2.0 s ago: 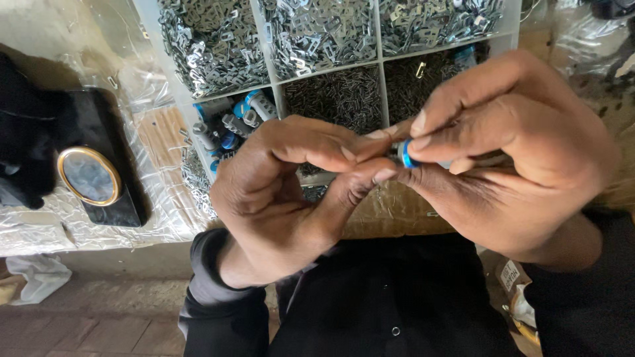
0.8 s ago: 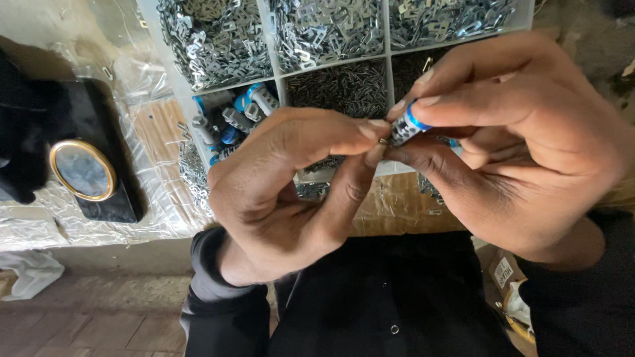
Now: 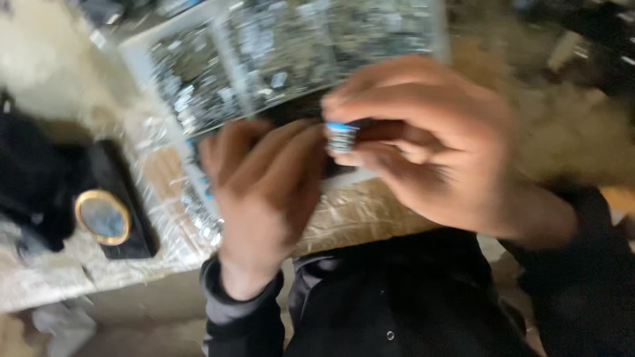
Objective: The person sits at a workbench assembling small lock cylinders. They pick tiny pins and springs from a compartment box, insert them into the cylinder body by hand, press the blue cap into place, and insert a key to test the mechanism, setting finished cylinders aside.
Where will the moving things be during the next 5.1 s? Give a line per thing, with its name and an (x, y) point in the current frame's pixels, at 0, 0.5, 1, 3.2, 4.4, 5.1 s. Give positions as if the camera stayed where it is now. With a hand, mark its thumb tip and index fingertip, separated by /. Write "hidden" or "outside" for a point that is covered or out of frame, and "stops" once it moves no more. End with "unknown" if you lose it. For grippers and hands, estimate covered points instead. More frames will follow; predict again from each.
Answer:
grey lock cylinder with blue cap: (340, 137) (457, 240) (453, 238) (481, 249) (565, 232) (507, 232)
pair of black-headed keys on a ring: hidden hidden hidden hidden (495, 179) (457, 194)
right hand: (350, 145)/(350, 105) (449, 259)/(470, 235) (447, 253)/(465, 232) (471, 266)/(497, 249) (533, 253)/(590, 212) (489, 252)/(519, 218)

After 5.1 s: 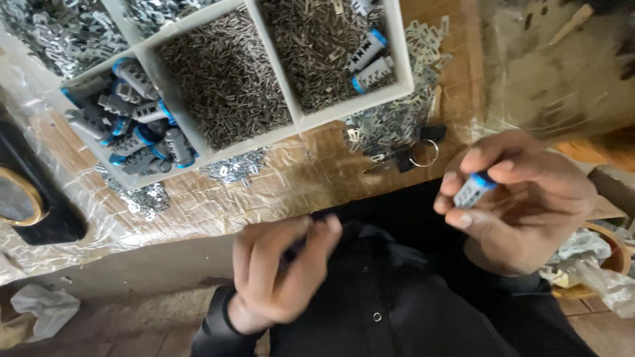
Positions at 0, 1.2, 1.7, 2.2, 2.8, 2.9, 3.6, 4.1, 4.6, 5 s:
grey lock cylinder with blue cap: (473, 189) (338, 242) (360, 242) (358, 241) (360, 228) (364, 227) (340, 251) (343, 246) (345, 235) (331, 226)
left hand: (330, 212)/(335, 212) (246, 223)/(204, 198) (261, 225)/(242, 217) (243, 211)/(240, 210) (292, 230)/(295, 231) (307, 232)/(309, 236) (330, 263)/(315, 258) (317, 240)/(296, 230) (327, 249)/(318, 245) (315, 249)/(311, 247)
right hand: (454, 212)/(486, 173) (344, 264)/(337, 238) (366, 258)/(362, 230) (362, 258)/(356, 229) (363, 246)/(360, 212) (365, 246)/(362, 211) (350, 274)/(339, 243) (355, 266)/(337, 233) (355, 247)/(348, 215) (343, 250)/(335, 222)

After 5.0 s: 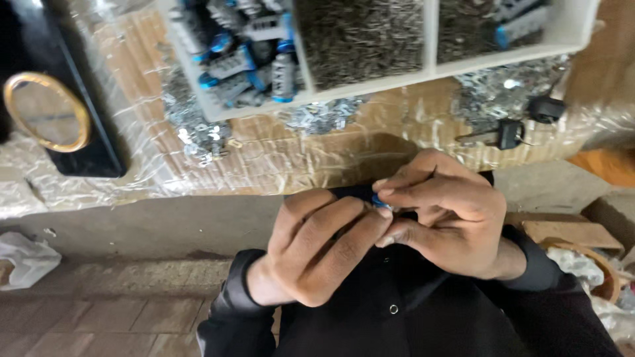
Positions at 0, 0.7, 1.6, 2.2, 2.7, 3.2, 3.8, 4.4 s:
grey lock cylinder with blue cap: (382, 205) (419, 232) (418, 212) (417, 233) (473, 214) (478, 220) (439, 209) (476, 235)
left hand: (364, 225)/(368, 221) (351, 180)/(324, 143) (408, 219)/(414, 217) (407, 238)/(407, 228) (412, 182)/(406, 148) (401, 178)/(412, 170) (434, 230)/(435, 217) (408, 172)/(409, 157)
right hand: (392, 231)/(387, 201) (424, 253)/(425, 217) (423, 230)/(423, 193) (418, 257)/(421, 217) (472, 240)/(476, 192) (478, 242)/(486, 206) (439, 232)/(439, 194) (470, 250)/(482, 216)

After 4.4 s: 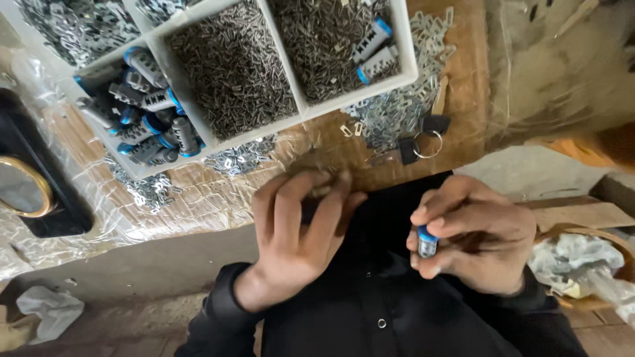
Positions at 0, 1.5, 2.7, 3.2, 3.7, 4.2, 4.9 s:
grey lock cylinder with blue cap: (427, 242) (376, 234) (406, 238) (348, 215) (369, 256) hidden hidden
grey lock cylinder with blue cap: hidden hidden outside outside outside outside (270, 35)
pair of black-headed keys on a ring: (423, 141) (423, 141) (423, 141) (267, 248) (313, 293) hidden hidden
left hand: (354, 189)/(346, 177) (317, 208)/(282, 177) (387, 234)/(387, 194) (314, 234)/(294, 223) (342, 275)/(344, 268) (243, 70)/(224, 59) (273, 78)/(252, 64)
right hand: (423, 257)/(429, 222) (379, 251)/(371, 214) (414, 250)/(407, 220) (366, 216)/(361, 197) (372, 258)/(389, 244) outside (319, 70)/(309, 34)

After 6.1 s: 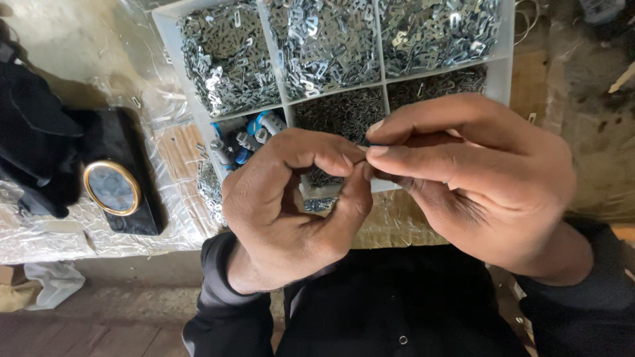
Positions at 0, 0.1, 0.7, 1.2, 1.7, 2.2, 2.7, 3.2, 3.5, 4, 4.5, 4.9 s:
grey lock cylinder with blue cap: hidden hidden (400, 140) (395, 154) (406, 137) (397, 147) (396, 146) (398, 151) (388, 150) (400, 160) (406, 139) (402, 149)
left hand: (360, 170)/(340, 165) (364, 160)/(340, 155) (365, 149)/(355, 143) (360, 167)/(350, 159) (365, 144)/(347, 131) (362, 160)/(349, 145) (370, 145)/(352, 127) (368, 163)/(347, 146) (373, 169)/(338, 153) (365, 172)/(329, 152) (361, 140)/(351, 128) (367, 162)/(337, 136)
right hand: (388, 160)/(382, 151) (380, 155)/(373, 150) (397, 149)/(408, 115) (388, 163)/(404, 137) (391, 141)/(390, 109) (395, 159)/(406, 125) (395, 155)/(401, 123) (402, 161)/(416, 125) (391, 164)/(394, 144) (394, 169)/(412, 137) (405, 148)/(424, 103) (398, 158)/(412, 127)

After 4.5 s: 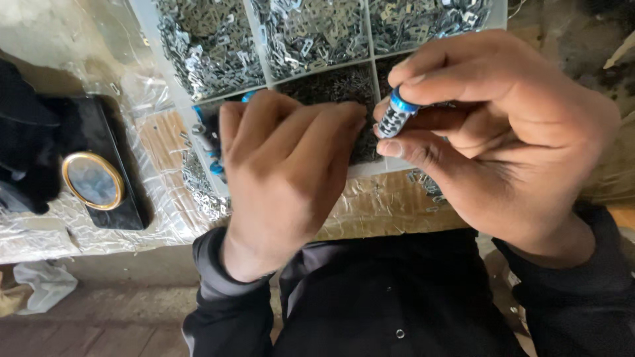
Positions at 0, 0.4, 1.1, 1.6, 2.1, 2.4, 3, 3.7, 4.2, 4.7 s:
grey lock cylinder with blue cap: (396, 114) (390, 126) (392, 122) (393, 119) (388, 138) (381, 113) (494, 238) (481, 230) (508, 169) (467, 263)
pair of black-headed keys on a ring: hidden hidden hidden hidden hidden hidden hidden hidden (457, 193) (486, 191)
left hand: (351, 125)/(340, 111) (357, 146)/(325, 118) (364, 138)/(326, 109) (354, 142)/(313, 107) (360, 154)/(300, 123) (333, 114)/(329, 98) unknown
right hand: (397, 132)/(415, 82) (389, 142)/(403, 108) (368, 146)/(364, 131) (396, 132)/(413, 91) (387, 144)/(406, 121) (380, 126)/(395, 75) (478, 252)/(510, 229) (471, 254)/(507, 237) (490, 189)/(544, 165) (452, 281)/(481, 251)

